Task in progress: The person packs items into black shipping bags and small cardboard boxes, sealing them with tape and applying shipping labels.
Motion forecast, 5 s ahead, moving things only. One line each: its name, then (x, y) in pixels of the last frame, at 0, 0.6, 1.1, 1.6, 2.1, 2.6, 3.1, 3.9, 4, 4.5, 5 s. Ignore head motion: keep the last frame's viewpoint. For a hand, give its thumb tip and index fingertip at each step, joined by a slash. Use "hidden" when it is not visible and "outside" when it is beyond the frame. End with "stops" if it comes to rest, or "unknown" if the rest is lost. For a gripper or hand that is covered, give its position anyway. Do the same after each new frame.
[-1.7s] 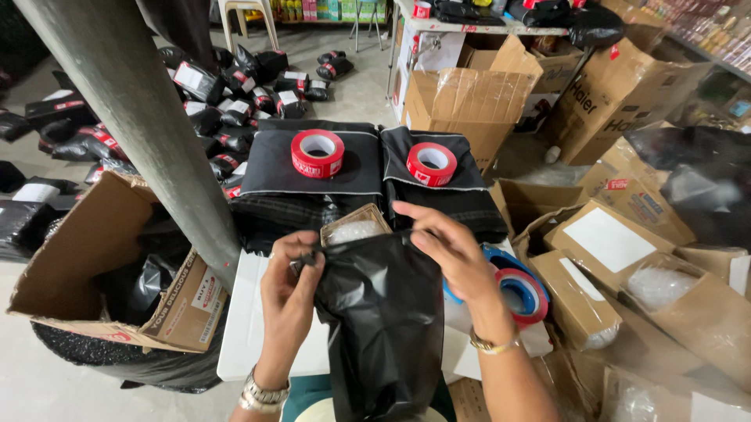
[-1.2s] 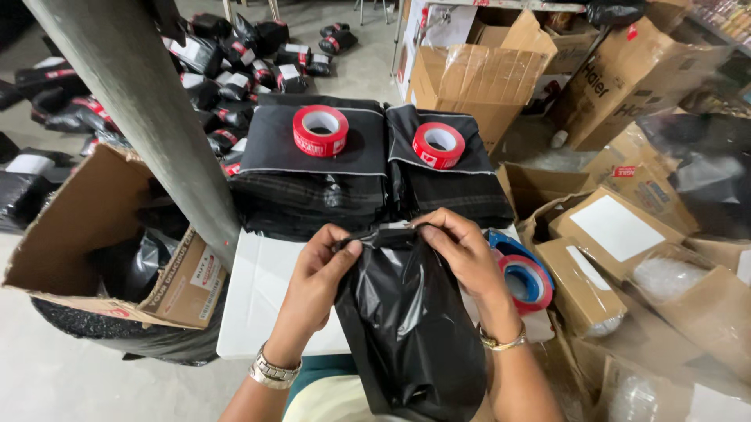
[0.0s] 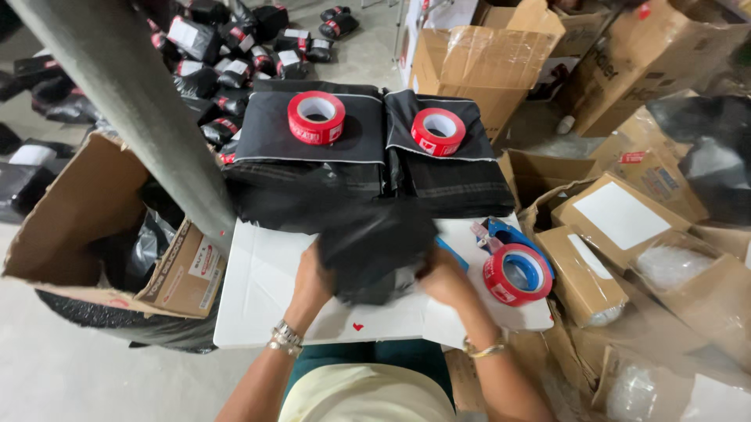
black plastic shipping bag: (373, 249) (362, 329) (384, 212) (389, 228) (345, 244) (334, 259) (334, 271) (352, 278) (352, 279) (340, 279) (344, 282)
left hand: (330, 257)/(334, 231) (332, 231)/(337, 229) (325, 239)/(318, 238) (319, 110)/(304, 109) (327, 327)/(319, 324) (323, 335)/(279, 288) (316, 352)/(282, 305) (304, 375)/(286, 329) (303, 379)/(287, 333) (298, 389)/(291, 343) (284, 383)/(282, 336)
right hand: (420, 276)/(423, 249) (408, 255)/(402, 237) (578, 240)/(556, 228) (506, 122)/(489, 125) (405, 311)/(400, 310) (366, 318)/(349, 255) (378, 293)/(368, 229) (423, 338)/(418, 291) (435, 352)/(423, 307) (311, 394)/(313, 381) (354, 416)/(360, 407)

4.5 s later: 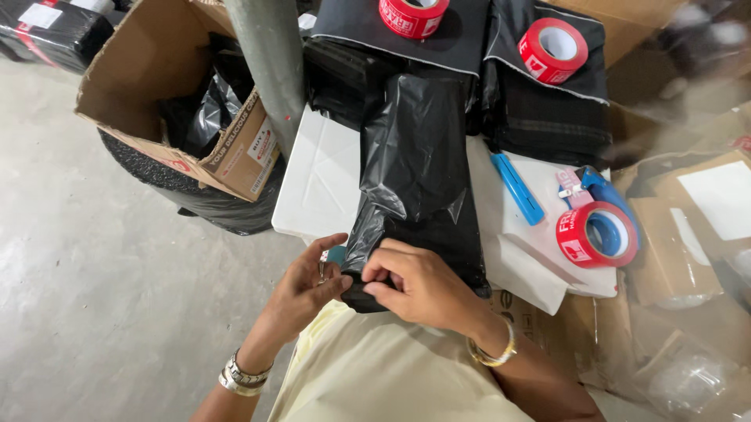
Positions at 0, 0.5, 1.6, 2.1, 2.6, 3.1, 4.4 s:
black plastic shipping bag: (417, 188) (417, 192) (417, 188) (417, 155) (415, 160) (416, 148) (440, 162)
blue tape dispenser with red tape: (594, 226) (594, 226) (594, 226) (594, 226) (594, 226) (594, 226) (622, 210)
left hand: (351, 283)/(348, 239) (336, 274)/(338, 231) (357, 253)/(395, 231) (350, 227)/(371, 207) (376, 164)/(363, 184) (417, 191)/(387, 146) (419, 232)/(427, 195)
right hand: (369, 291)/(373, 280) (406, 321)/(412, 315) (476, 276)/(449, 245) (497, 225)/(491, 222) (462, 174)/(477, 197) (430, 210)/(463, 166) (642, 205)/(673, 176)

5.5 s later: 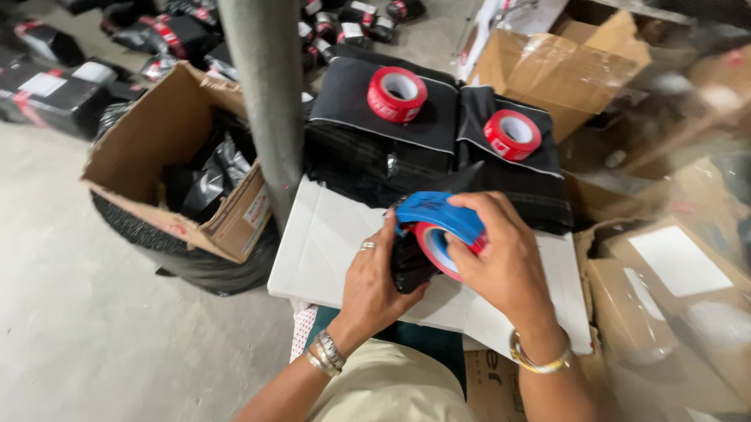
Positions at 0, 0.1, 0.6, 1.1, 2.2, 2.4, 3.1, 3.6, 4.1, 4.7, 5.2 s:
black plastic shipping bag: (420, 240) (420, 241) (402, 215) (424, 226) (433, 223) (428, 214) (414, 226) (399, 229) stops
blue tape dispenser with red tape: (444, 231) (450, 237) (555, 336) (522, 309) (499, 293) (559, 276) (571, 268) stops
white shipping label: (518, 330) (518, 330) (518, 330) (518, 330) (518, 330) (518, 330) (518, 330) (547, 313) (492, 293) (492, 281) (487, 322)
left hand: (424, 288)/(385, 210) (426, 284)/(392, 208) (382, 233)/(368, 182) (372, 230)/(405, 240) (427, 267)/(453, 247) (405, 251)/(426, 238) (447, 245)/(440, 186) (491, 341)/(485, 333) (477, 297)/(484, 295) (477, 293)/(476, 284) (482, 337)/(485, 265)
right hand: (449, 237)/(455, 202) (457, 243)/(465, 204) (565, 360)/(586, 318) (526, 326)/(539, 287) (498, 306)/(492, 274) (575, 279)/(585, 245) (556, 299)/(553, 285) (561, 314)/(567, 314) (511, 300)/(518, 285) (528, 305)/(536, 294) (485, 295)/(500, 290)

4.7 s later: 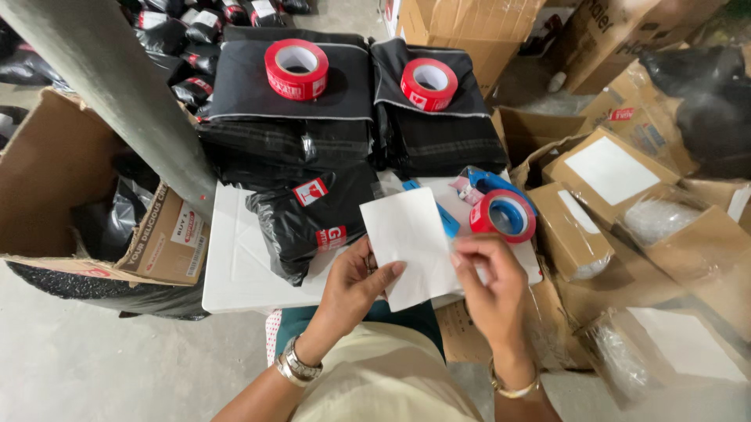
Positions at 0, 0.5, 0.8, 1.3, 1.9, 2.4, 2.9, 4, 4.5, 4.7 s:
white shipping label: (411, 249) (413, 291) (412, 277) (418, 267) (414, 300) (412, 267) (406, 286) (443, 70) (494, 39) (503, 38)
white label backing paper: hidden hidden hidden hidden hidden hidden hidden (528, 74) (551, 73) (536, 95)
left hand: (401, 264)/(401, 255) (418, 305)/(405, 234) (411, 303)/(398, 235) (410, 307)/(399, 236) (411, 296)/(414, 247) (371, 256)/(381, 260) (386, 271)/(391, 273) (391, 86)/(399, 98) (456, 37)/(458, 51) (465, 37)/(464, 53)
right hand: (454, 262)/(459, 249) (405, 266)/(419, 257) (414, 261)/(415, 261) (421, 261)/(416, 261) (420, 266)/(420, 264) (418, 277)/(417, 276) (407, 276)/(408, 274) (549, 80)/(545, 76) (566, 80)/(565, 79) (553, 86)/(555, 88)

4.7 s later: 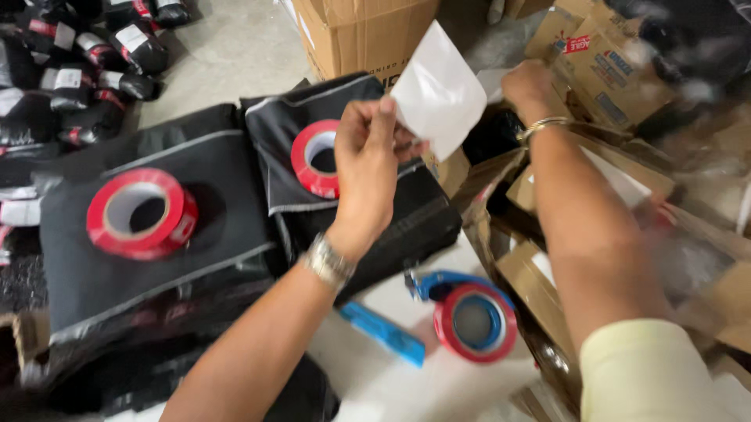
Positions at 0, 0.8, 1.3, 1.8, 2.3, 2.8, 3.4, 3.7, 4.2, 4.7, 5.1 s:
black plastic shipping bag: (299, 399) (299, 399) (299, 399) (299, 399) (299, 399) (299, 399) (299, 399) (299, 399) (243, 382) (267, 363) (287, 363)
white shipping label: (438, 91) (425, 87) (427, 72) (424, 65) (329, 112) (241, 225) (298, 316) (270, 322) (290, 391) (281, 365) (282, 357)
open cardboard carton with black scraps: (490, 141) (490, 141) (521, 112) (494, 142) (471, 207) stops
left hand: (386, 102)/(391, 117) (364, 98)/(373, 114) (363, 84)/(372, 99) (354, 78)/(365, 91) (249, 132)/(263, 146) (251, 294)/(226, 287) outside outside outside/(264, 360) outside/(242, 339) outside/(237, 334)
right hand: (511, 73)/(514, 72) (462, 144)/(469, 142) (470, 163)/(475, 165) (457, 156)/(461, 159) (419, 46)/(412, 51) (334, 168)/(344, 206) (318, 297)/(325, 297) (324, 329)/(330, 340) (331, 366)/(330, 372) (328, 371)/(327, 351) (330, 355)/(343, 327)

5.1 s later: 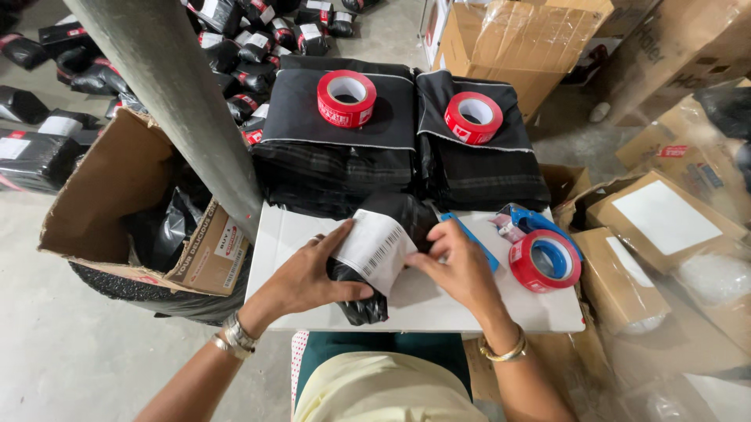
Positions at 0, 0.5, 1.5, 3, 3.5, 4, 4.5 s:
small taped cardboard box with white label: (620, 279) (620, 279) (620, 279) (421, 256) (395, 275) (392, 281) (394, 282)
blue utility knife: (473, 240) (473, 240) (473, 240) (473, 240) (458, 230) (445, 257) (422, 265)
left hand: (366, 302)/(346, 221) (382, 285)/(343, 231) (420, 283)/(399, 217) (389, 286)/(357, 205) (383, 298)/(352, 255) (383, 315)/(361, 270) (383, 316)/(359, 278)
right hand: (411, 266)/(427, 248) (369, 234)/(355, 199) (620, 95)/(652, 74) (438, 286)/(423, 221) (459, 247)/(460, 220) (468, 265)/(458, 242) (450, 266)/(431, 254)

